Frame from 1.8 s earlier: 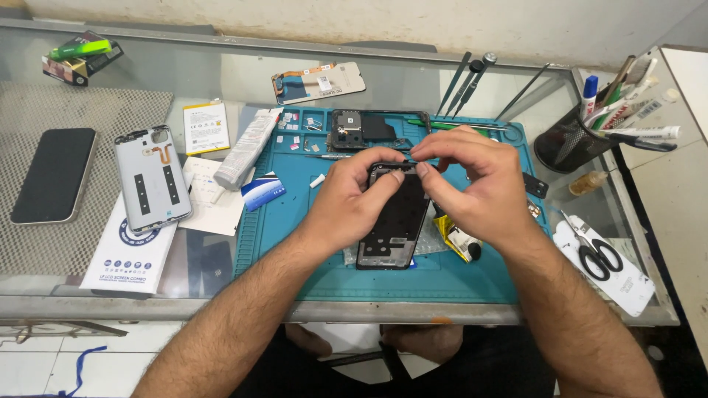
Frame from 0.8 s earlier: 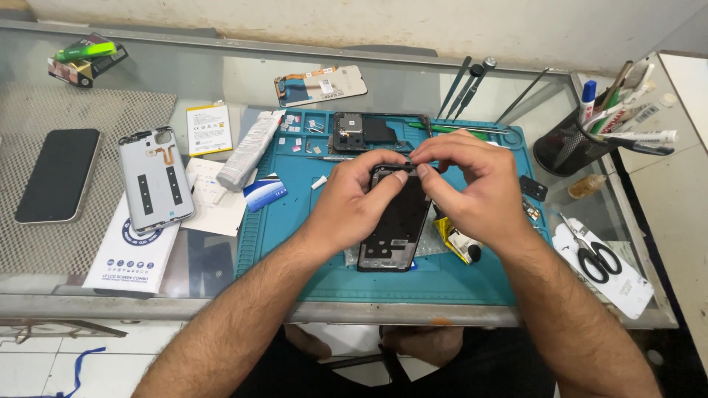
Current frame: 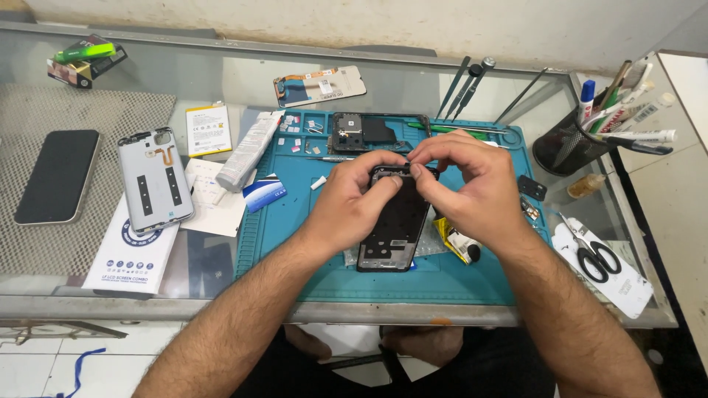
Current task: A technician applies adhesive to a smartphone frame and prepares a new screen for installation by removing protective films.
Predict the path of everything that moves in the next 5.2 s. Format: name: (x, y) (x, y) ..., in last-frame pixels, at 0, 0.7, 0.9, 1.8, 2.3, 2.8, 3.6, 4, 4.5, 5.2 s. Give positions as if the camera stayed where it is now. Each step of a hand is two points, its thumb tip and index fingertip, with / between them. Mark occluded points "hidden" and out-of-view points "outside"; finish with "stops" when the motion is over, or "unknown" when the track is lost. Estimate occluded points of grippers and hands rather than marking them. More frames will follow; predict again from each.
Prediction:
black phone midframe: (394, 219) (394, 216) (394, 213) (370, 209) (369, 218) (376, 224) stops
yellow glue tube: (457, 240) (457, 240) (457, 240) (457, 240) (452, 232) (498, 199) (463, 152) stops
left hand: (392, 177)/(408, 169) (377, 170)/(400, 166) (392, 188)/(391, 197) (384, 147)/(381, 158) (394, 165)/(389, 169) (419, 184)/(396, 182) (264, 146)/(256, 138) (180, 105)/(186, 110) (48, 175)/(18, 178) (175, 214)/(137, 224)
right hand: (411, 166)/(414, 167) (421, 161)/(416, 160) (422, 151)/(415, 151) (437, 126)/(429, 150) (445, 250)/(465, 222) (482, 217)/(502, 192) (454, 163)/(472, 144) (456, 164)/(470, 146) (452, 163)/(465, 144) (453, 164)/(474, 127)

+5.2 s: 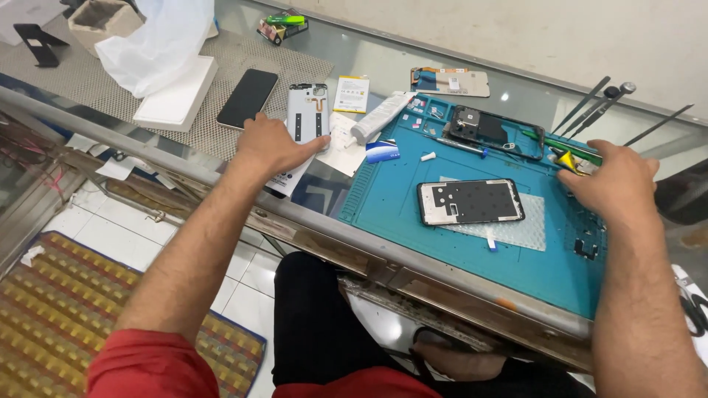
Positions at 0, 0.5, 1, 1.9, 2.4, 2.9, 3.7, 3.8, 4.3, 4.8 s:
yellow glue tube: (571, 164) (587, 162) stops
silver phone back housing: (309, 115) (313, 97) (316, 77) (323, 77) stops
white screen sleeve with blue logo: (288, 177) (288, 177) (288, 177) (300, 127) (475, 116) (509, 84) (523, 127) (524, 131) (548, 149) (521, 144)
black-handled scissors: (694, 311) (694, 311) (694, 311) (694, 311) (694, 311) (694, 311) (691, 296) (690, 295) (700, 251) (577, 198)
left hand: (330, 137)/(295, 141) (332, 119)/(298, 119) (332, 86)/(285, 91) (317, 140)/(266, 112) (466, 150)/(462, 70) (518, 111)/(483, 40) (529, 164)/(512, 89) (532, 169)/(517, 94) (552, 185)/(541, 104) (533, 185)/(520, 108)
right hand: (560, 171)/(592, 144) (565, 157)/(596, 134) (558, 153)/(595, 132) (582, 128)/(605, 119) (526, 154)/(536, 137) (542, 147)/(547, 135) (706, 318)/outside (690, 314)/outside (681, 258)/(705, 255) (567, 215)/(615, 214)

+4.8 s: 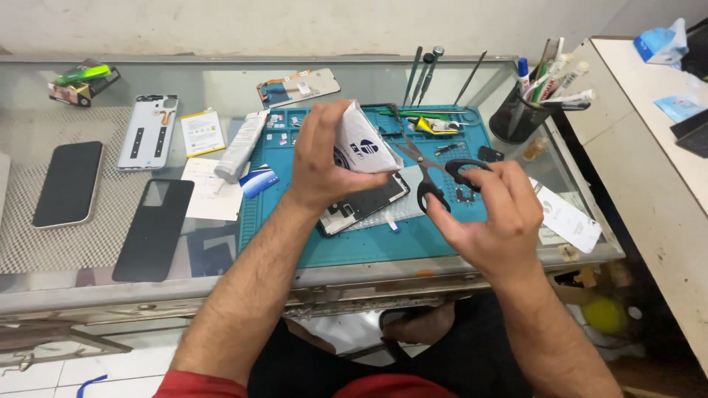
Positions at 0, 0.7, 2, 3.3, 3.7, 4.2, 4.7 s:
black-handled scissors: (433, 171) (424, 172) (421, 173) (425, 176) (420, 179) stops
right hand: (431, 189)/(463, 174) (427, 187)/(453, 180) (425, 180)/(439, 177) (433, 185)/(451, 180) (430, 192)/(446, 189) (431, 183)/(440, 188) (429, 189)/(448, 188)

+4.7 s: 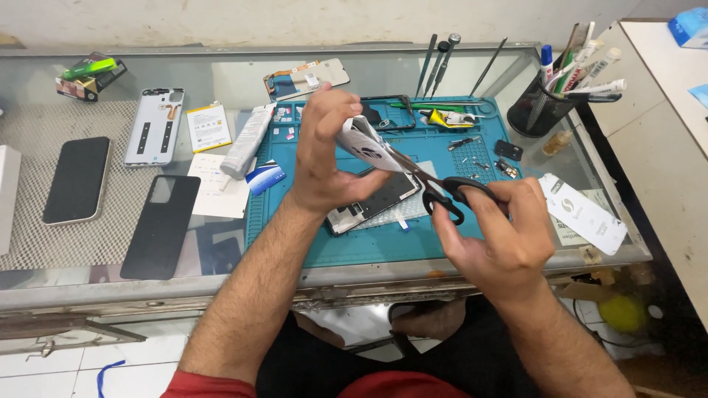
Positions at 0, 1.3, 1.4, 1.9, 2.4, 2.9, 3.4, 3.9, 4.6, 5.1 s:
white screen sleeve with blue logo: (366, 147) (385, 149) (386, 149) (388, 153) (388, 155) (388, 157) (389, 158) (388, 160) (384, 151) (389, 159)
black-handled scissors: (430, 182) (431, 204) (432, 204) (427, 203) (427, 203) (430, 203) (431, 204) (430, 204) (442, 204) (437, 159)
left hand: (404, 157)/(360, 112) (413, 173)/(389, 107) (415, 174)/(391, 109) (416, 179)/(392, 115) (415, 180)/(393, 116) (416, 183)/(395, 118) (417, 182)/(396, 118) (416, 186)/(395, 120) (415, 172)/(379, 116) (418, 179)/(395, 122)
right hand: (442, 192)/(462, 191) (432, 226)/(451, 253) (431, 222)/(450, 251) (430, 222)/(437, 247) (429, 222)/(448, 243) (435, 222)/(451, 242) (440, 220)/(450, 246) (435, 221)/(448, 243) (429, 230)/(446, 240) (408, 184)/(432, 164)

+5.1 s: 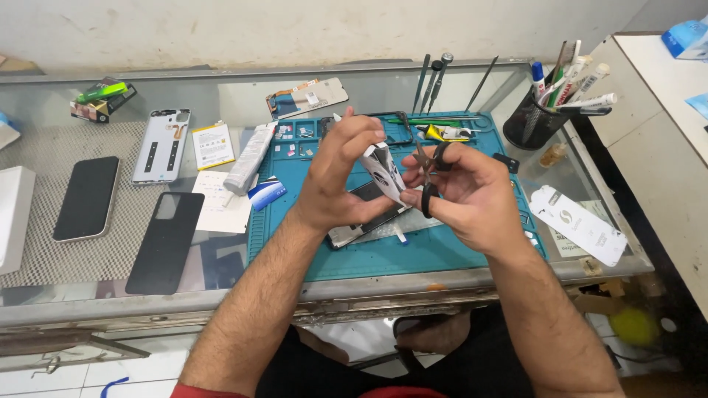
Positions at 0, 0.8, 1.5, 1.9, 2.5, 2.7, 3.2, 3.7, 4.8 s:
black-handled scissors: (429, 174) (431, 180) (425, 180) (437, 175) (449, 191) (436, 220) (432, 226) (429, 221) (547, 180)
left hand: (412, 193)/(387, 139) (411, 190)/(400, 142) (409, 187)/(400, 138) (411, 187)/(401, 157) (410, 194)/(392, 176) (412, 197)/(392, 178) (416, 190)/(398, 174) (419, 195)/(401, 176) (409, 180)/(379, 148)
right hand: (402, 198)/(425, 178) (412, 172)/(431, 167) (405, 174)/(426, 169) (410, 168)/(436, 164) (412, 207)/(442, 192) (436, 259)/(440, 258) (429, 248)/(448, 266) (425, 240)/(450, 258) (526, 192)/(538, 198)

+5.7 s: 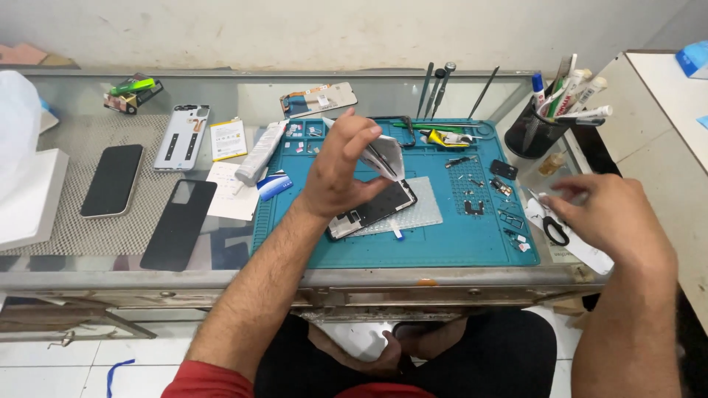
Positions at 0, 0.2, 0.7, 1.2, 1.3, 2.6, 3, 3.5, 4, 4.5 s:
white screen sleeve with blue logo: (382, 157) (394, 160) (346, 166) (333, 169) (331, 170) (119, 166) (127, 183) stops
new phone screen with orange flex cable: hidden hidden hidden (411, 160) (412, 158) (390, 160) (383, 190) (380, 229) (374, 227) (374, 230)
left hand: (396, 168)/(378, 132) (404, 168)/(403, 138) (389, 193)/(425, 141) (374, 194)/(407, 122) (373, 194)/(405, 120) (149, 139)/(76, 105) (289, 143)/(282, 148) (377, 228)/(393, 222) (373, 224)/(389, 233) (373, 226)/(390, 227)
right hand: (542, 197)/(551, 193) (472, 184)/(462, 167) (412, 166)/(404, 157) (415, 146)/(408, 146) (419, 143)/(412, 146) (435, 139)/(430, 142) (419, 146)/(414, 146) (390, 185)/(385, 170) (396, 175)/(392, 169) (399, 175)/(394, 179)

